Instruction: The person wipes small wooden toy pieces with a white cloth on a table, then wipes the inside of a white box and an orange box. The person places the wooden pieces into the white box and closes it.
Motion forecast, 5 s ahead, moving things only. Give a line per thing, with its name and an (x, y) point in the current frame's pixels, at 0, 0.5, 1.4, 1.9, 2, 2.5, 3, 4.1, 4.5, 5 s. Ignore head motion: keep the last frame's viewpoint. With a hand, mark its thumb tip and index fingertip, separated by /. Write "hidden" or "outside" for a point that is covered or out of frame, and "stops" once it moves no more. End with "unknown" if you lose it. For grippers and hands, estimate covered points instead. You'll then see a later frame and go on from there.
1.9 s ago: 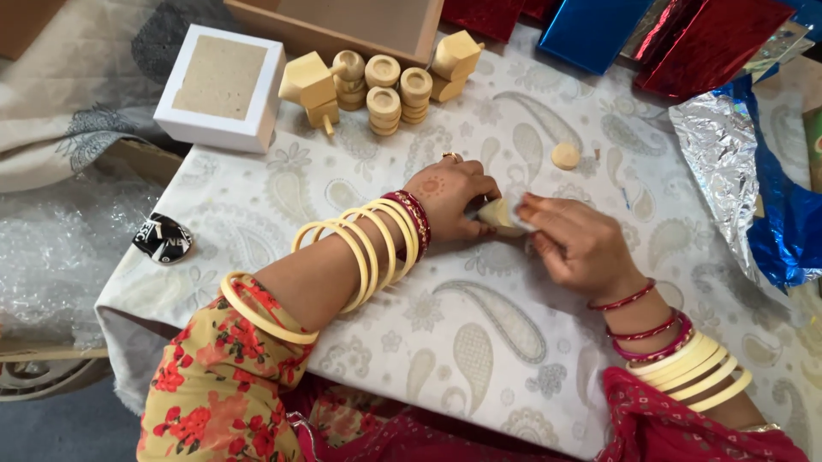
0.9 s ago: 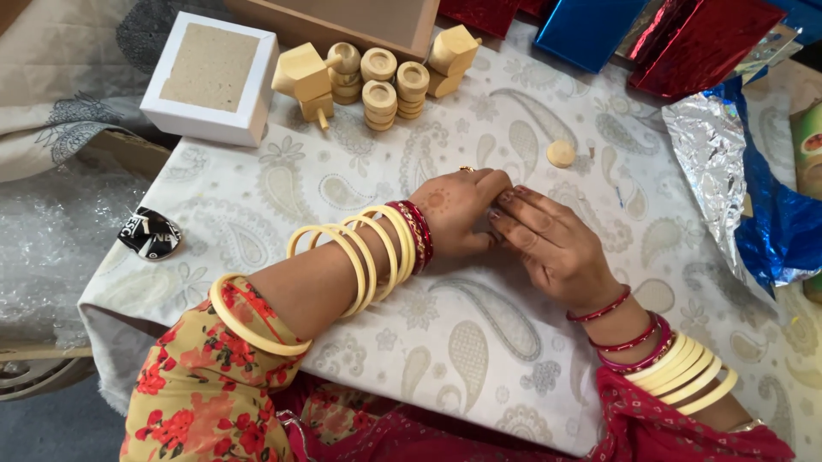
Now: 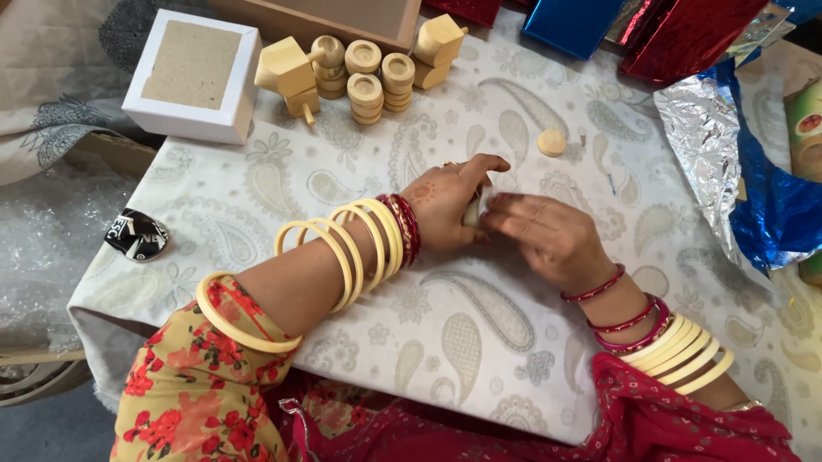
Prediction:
wooden spinning top block: (474, 210) (475, 213) (486, 208) (492, 205) (484, 209) (484, 205) (485, 202) (508, 197) (505, 200) (503, 209)
white cloth: (489, 203) (491, 202) (488, 212) (510, 200) (506, 210) (498, 224) (512, 196) (530, 241) (523, 246) (519, 254)
left hand: (484, 228)/(501, 165) (476, 232)/(501, 153) (469, 215)/(491, 143) (485, 211)/(499, 184) (479, 214)/(489, 174) (495, 234)/(518, 154) (484, 221)/(495, 175) (502, 202)/(520, 188) (505, 211)/(503, 177) (508, 213)/(504, 177)
right hand: (521, 225)/(491, 218) (522, 224)/(493, 213) (513, 231)/(483, 201) (517, 227)/(509, 184) (534, 222)/(504, 191) (529, 232)/(494, 204) (510, 229)/(507, 177) (544, 211)/(550, 196) (532, 216)/(539, 205) (529, 225)/(542, 216)

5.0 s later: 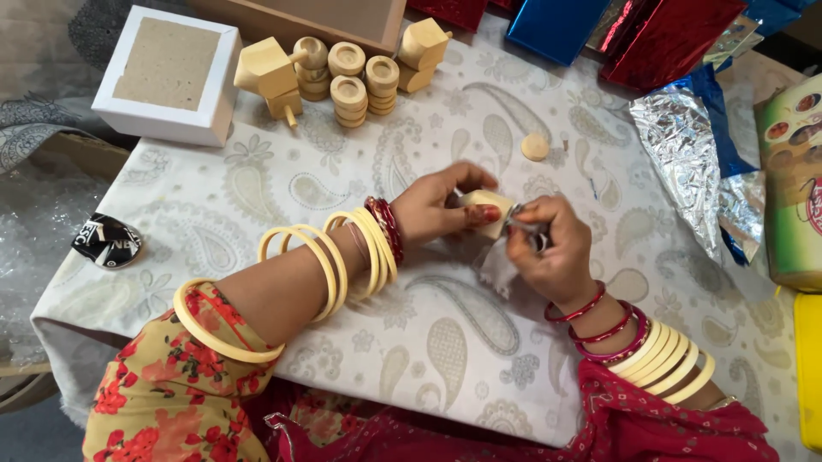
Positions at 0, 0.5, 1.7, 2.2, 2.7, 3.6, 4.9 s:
wooden spinning top block: (487, 212) (482, 216) (477, 194) (479, 202) (460, 205) (474, 216) (472, 212)
white cloth: (503, 257) (505, 259) (503, 220) (506, 231) (479, 204) (507, 211) (493, 215)
left hand: (492, 216)/(488, 180) (494, 224)/(493, 194) (476, 218)/(471, 176) (474, 226)/(470, 181) (476, 219)/(467, 184) (485, 233)/(486, 190) (447, 208)/(447, 203)
right hand: (513, 227)/(526, 218) (512, 231)/(523, 221) (514, 217)/(506, 193) (526, 220)/(518, 202) (504, 225)/(485, 217) (496, 235)/(507, 178) (519, 230)/(481, 184)

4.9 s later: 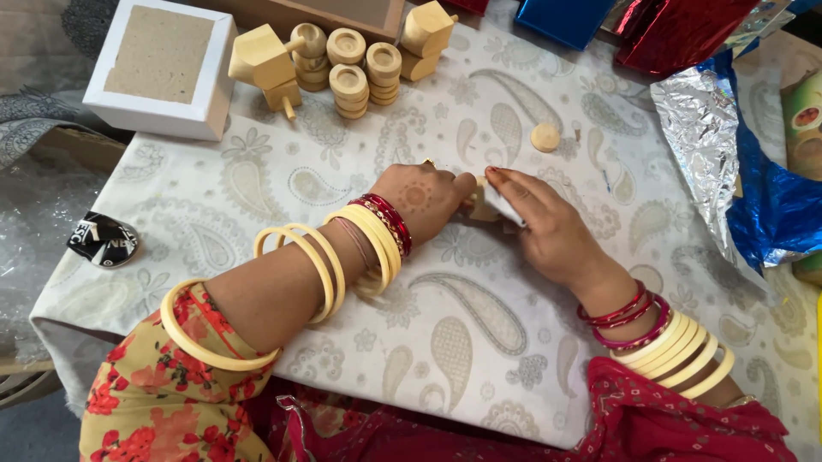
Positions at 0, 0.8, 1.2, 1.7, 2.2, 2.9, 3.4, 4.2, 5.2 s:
wooden spinning top block: (480, 201) (473, 203) (481, 208) (487, 192) (472, 198) (480, 211) (490, 199) (527, 194) outside
white cloth: (502, 205) (498, 203) (508, 208) (514, 194) (490, 210) (491, 195) (527, 194) (541, 228) (522, 223)
left hand: (454, 198)/(454, 192) (467, 196)/(456, 208) (466, 206)/(455, 194) (457, 203)/(460, 195) (469, 208)/(457, 197) (468, 198)/(464, 197) (472, 202)/(471, 205) (489, 207)/(488, 199) outside
right hand: (529, 222)/(490, 173) (503, 215)/(486, 185) (515, 216)/(506, 194) (540, 193)/(511, 182) (522, 211)/(482, 186) (508, 211)/(483, 185) (520, 197)/(524, 161) (571, 183)/(534, 171) (519, 199)/(507, 200)

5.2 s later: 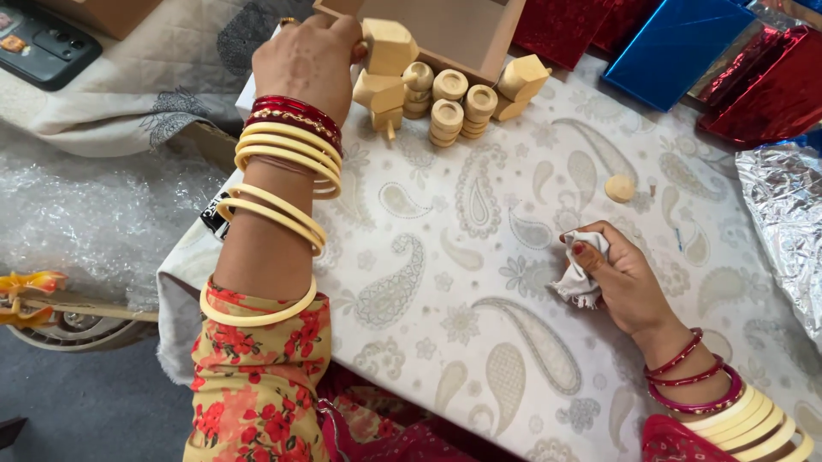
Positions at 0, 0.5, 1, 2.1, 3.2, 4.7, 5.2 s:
wooden spinning top block: (388, 46) (378, 61) (380, 67) stops
small wooden disc: (620, 189) (620, 189) hidden (528, 258) hidden (537, 257) (544, 261)
white cloth: (581, 269) (581, 271) (606, 196) (541, 254) (535, 254) (537, 261) (582, 265)
left hand: (344, 43)/(346, 34) (344, 68)/(339, 56) (545, 206)/(529, 197) (537, 277)/(536, 244) (536, 280)/(533, 243) (531, 277)/(533, 246) (538, 282)/(536, 248)
right hand: (580, 245)/(566, 245) (581, 249)/(569, 247) (608, 216)/(605, 176) (577, 273)/(552, 261) (572, 265)/(548, 251) (555, 276)/(543, 266) (591, 251)/(577, 237)

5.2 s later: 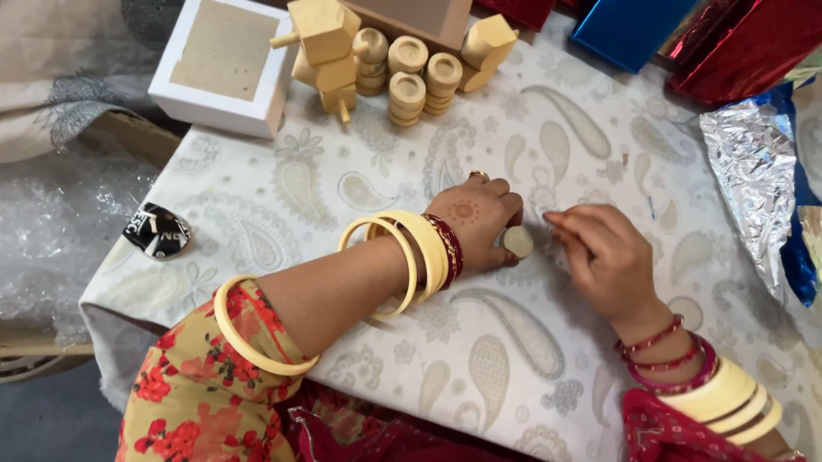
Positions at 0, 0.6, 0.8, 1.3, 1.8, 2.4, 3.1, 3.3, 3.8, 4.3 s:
small wooden disc: (518, 241) (556, 241) (552, 238) (561, 240) (547, 236) (547, 238) (560, 176) outside (465, 72) hidden
white cloth: (556, 244) (557, 224) (555, 218) (568, 244) (551, 249) (559, 229) (512, 275) (503, 259) (488, 264) (492, 262)
left hand: (512, 262)/(509, 226) (549, 240)/(539, 254) (559, 260)/(536, 252) (550, 264)/(542, 238) (540, 252)/(517, 234) (551, 256)/(519, 232) (555, 195)/(542, 170) (475, 9)/outside (460, 61)/(464, 42) (438, 34)/(443, 24)
right hand: (565, 229)/(551, 214) (575, 232)/(562, 210) (568, 236)/(562, 208) (561, 245)/(559, 229) (547, 243)/(537, 230) (563, 240)/(554, 216) (517, 252)/(503, 233) (500, 255)/(490, 241) (482, 259)/(472, 244) (489, 262)/(476, 244)

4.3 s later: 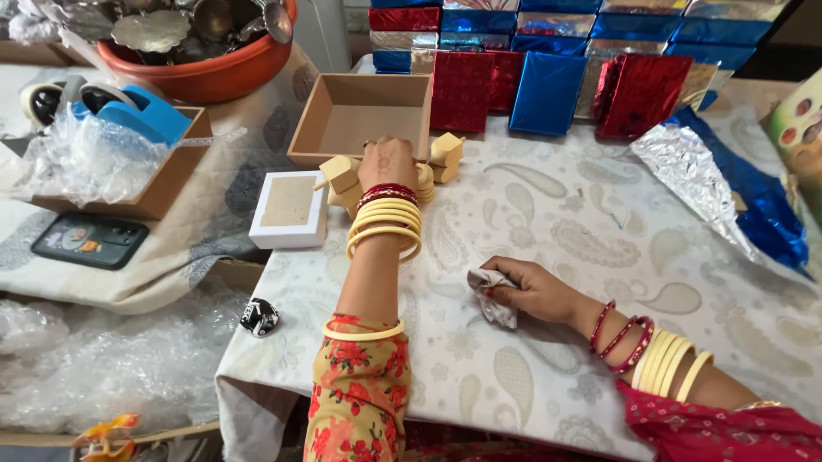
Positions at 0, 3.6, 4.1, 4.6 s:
white cloth: (493, 295) hidden (781, 419) (674, 354)
orange printed box: hidden outside (670, 334) (652, 327)
right hand: (489, 295)/(478, 286) outside (751, 362)/(745, 338) (682, 388)/(610, 287)

